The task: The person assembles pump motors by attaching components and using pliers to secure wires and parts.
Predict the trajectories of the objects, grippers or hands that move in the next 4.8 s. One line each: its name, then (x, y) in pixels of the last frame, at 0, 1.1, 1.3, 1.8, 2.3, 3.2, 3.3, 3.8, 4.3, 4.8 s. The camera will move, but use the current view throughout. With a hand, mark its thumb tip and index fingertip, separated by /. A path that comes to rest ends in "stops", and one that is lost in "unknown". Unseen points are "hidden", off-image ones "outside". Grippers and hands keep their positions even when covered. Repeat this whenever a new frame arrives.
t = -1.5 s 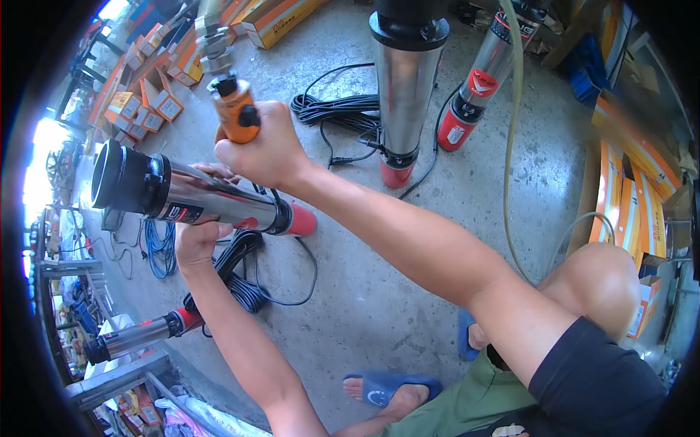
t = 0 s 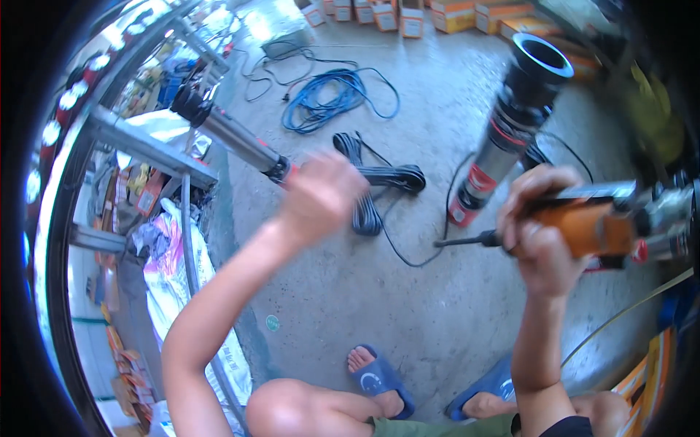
orange pneumatic screwdriver: (577, 227) (499, 221) (467, 211) (417, 223) (403, 208) (444, 263) (446, 264) (434, 280) (427, 288) (401, 297)
steel pump body with black outlet: (232, 134) (256, 182) (283, 199) (323, 198) (329, 199) (275, 232) (284, 220) (286, 219) (300, 207) (320, 200)
red pump motor with cable: (293, 177) (306, 240) (355, 268) (352, 272) (349, 274) (357, 273) (356, 272) (352, 268) (349, 264) hidden
left hand: (345, 192)/(350, 188) (235, 115)/(223, 110) (244, 100)/(234, 106) (297, 83)/(272, 86) (300, 81)/(277, 86) (351, 307)/(338, 288) (362, 304)/(350, 280) (354, 301)/(353, 275) (355, 298)/(354, 277) (359, 298)/(356, 274)
right hand: (531, 215)/(531, 182) (430, 230)/(426, 197) (405, 220)/(404, 192) (375, 231)/(373, 208) (363, 222)/(363, 213) (395, 262)/(403, 242) (396, 261)/(405, 239) (386, 274)/(384, 255) (382, 279)/(376, 267) (362, 291)/(350, 279)

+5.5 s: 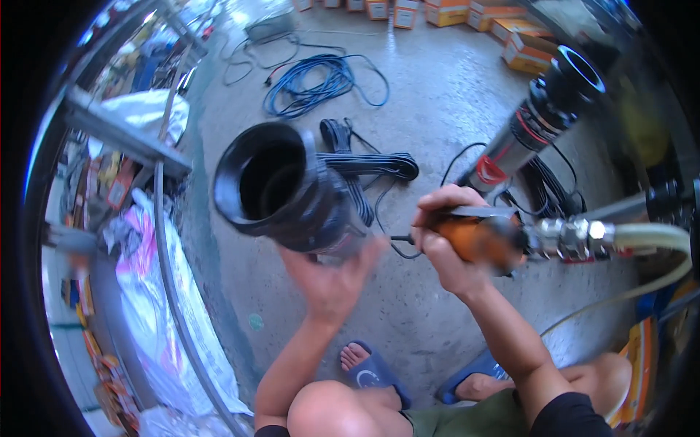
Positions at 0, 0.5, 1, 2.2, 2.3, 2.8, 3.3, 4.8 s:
orange pneumatic screwdriver: (477, 237) (433, 203) (391, 202) (394, 169) (396, 175) (480, 201) (486, 236) (419, 182)
steel pump body with black outlet: (301, 202) (298, 202) (290, 211) (260, 217) (248, 217) (297, 208) (332, 167) (338, 80)
left hand: (349, 229)/(314, 210) (325, 234)/(306, 182) (330, 243)/(300, 186) (370, 278)/(356, 264) (365, 283)/(354, 268) (309, 239)/(276, 182) (376, 194)/(344, 153) (362, 134)/(348, 130)
right hand: (424, 234)/(422, 204) (391, 206)/(387, 184) (364, 212)/(359, 201) (359, 182)/(368, 170) (364, 189)/(375, 170) (429, 202)/(426, 183) (433, 228)/(441, 200) (392, 196)/(405, 181)

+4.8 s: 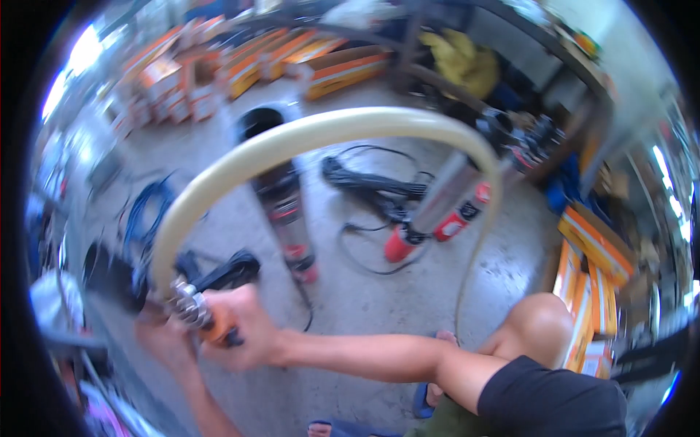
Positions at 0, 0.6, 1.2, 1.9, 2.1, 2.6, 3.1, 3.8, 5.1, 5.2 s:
orange pneumatic screwdriver: (219, 322) (286, 327) (345, 377) (500, 292) (500, 281) (504, 267) (495, 272) stops
steel pump body with black outlet: (281, 197) (281, 197) (281, 197) (281, 197) (281, 197) (281, 197) (281, 197) (281, 197) outside outside
steel pump body with black outlet: (126, 284) (170, 331) (192, 377) outside (152, 434) (209, 436) outside outside stops
steel pump body with black outlet: (451, 184) (451, 184) (451, 184) (451, 184) (451, 184) (451, 184) (451, 184) (460, 182) outside outside
left hand: (178, 289)/(170, 289) (197, 324)/(182, 321) (254, 362)/(216, 347) unknown
right hand: (209, 343)/(210, 326) (256, 344)/(243, 325) (328, 386)/(307, 381) (501, 275)/(497, 274) (495, 270)/(494, 273) (498, 258)/(504, 263) (403, 245)/(394, 229) (469, 146)/(483, 129) outside outside

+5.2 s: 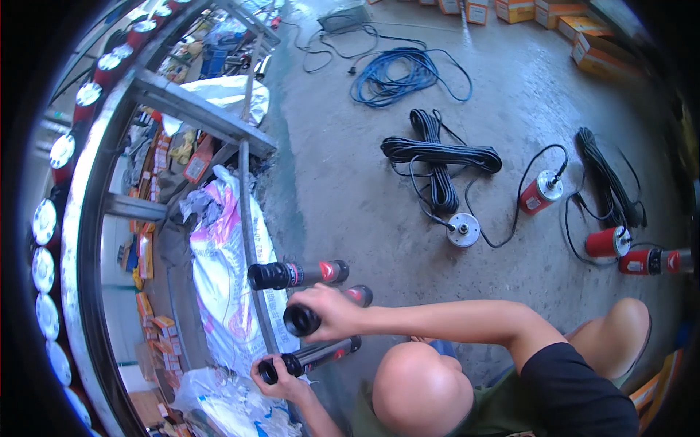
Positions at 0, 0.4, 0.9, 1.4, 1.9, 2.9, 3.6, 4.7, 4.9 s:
steel pump body with black outlet: (675, 261) (675, 261) (675, 261) hidden hidden (323, 343) (332, 347) hidden hidden
left hand: (273, 357)/(260, 357) (268, 343)/(260, 345) (341, 299)/(330, 295) (390, 265)/(384, 254) (581, 272)/(554, 142) (339, 328)/(326, 327) (448, 372)/(448, 377) outside (583, 385)/(565, 384)
right hand: (307, 334)/(291, 305) (291, 328)/(279, 305) unknown

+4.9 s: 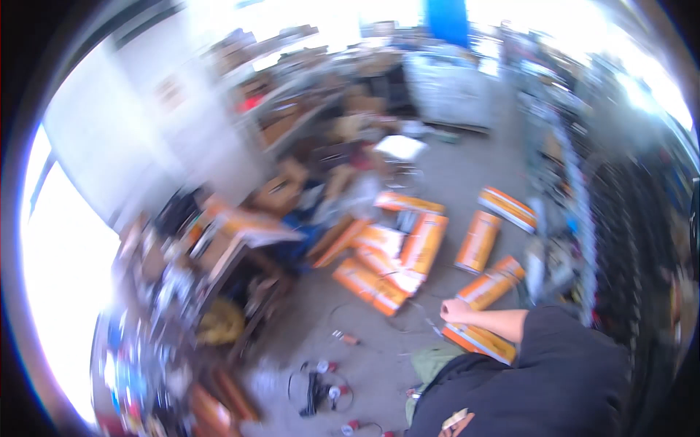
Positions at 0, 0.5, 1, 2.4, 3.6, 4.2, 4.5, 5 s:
yellow long-shaft screwdriver: hidden hidden hidden hidden hidden (574, 52) (571, 46) (536, 60)
left hand: outside (380, 366)/(379, 368) (405, 322)/(403, 325) (463, 101)/(463, 101) (520, 89)/(519, 89) (511, 81)/(510, 82) (521, 73)/(520, 74) (538, 57)/(537, 58)
right hand: (441, 316)/(443, 315) (524, 305)/(526, 306) (514, 242)/(515, 243) (520, 172)/(518, 176) (548, 86)/(549, 86) (575, 51)/(574, 54) (571, 44)/(571, 45) (538, 61)/(541, 61)

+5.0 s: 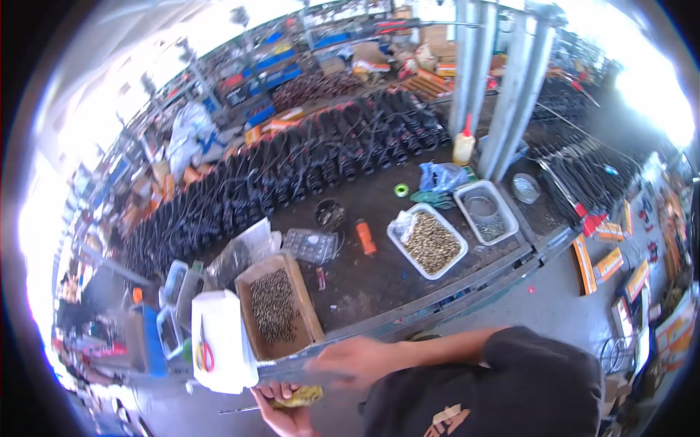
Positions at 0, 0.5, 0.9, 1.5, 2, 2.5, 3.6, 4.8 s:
yellow long-shaft screwdriver: (291, 398) (335, 404) (333, 434) outside outside (178, 420) (155, 390) (175, 404)
small metal pliers: hidden hidden hidden (184, 361) (182, 356) hidden (156, 370) hidden
left hand: (252, 387)/(271, 391) (314, 387)/(328, 388) (323, 424)/(336, 421) outside outside (179, 415)/(183, 418) (155, 380)/(158, 380) (173, 392)/(176, 396)
right hand: (338, 382)/(319, 367) (381, 338)/(375, 328) (368, 363)/(359, 357) (298, 410)/(293, 403) (201, 357)/(202, 356) (209, 352)/(211, 344) (163, 375)/(167, 377) (172, 403)/(180, 395)

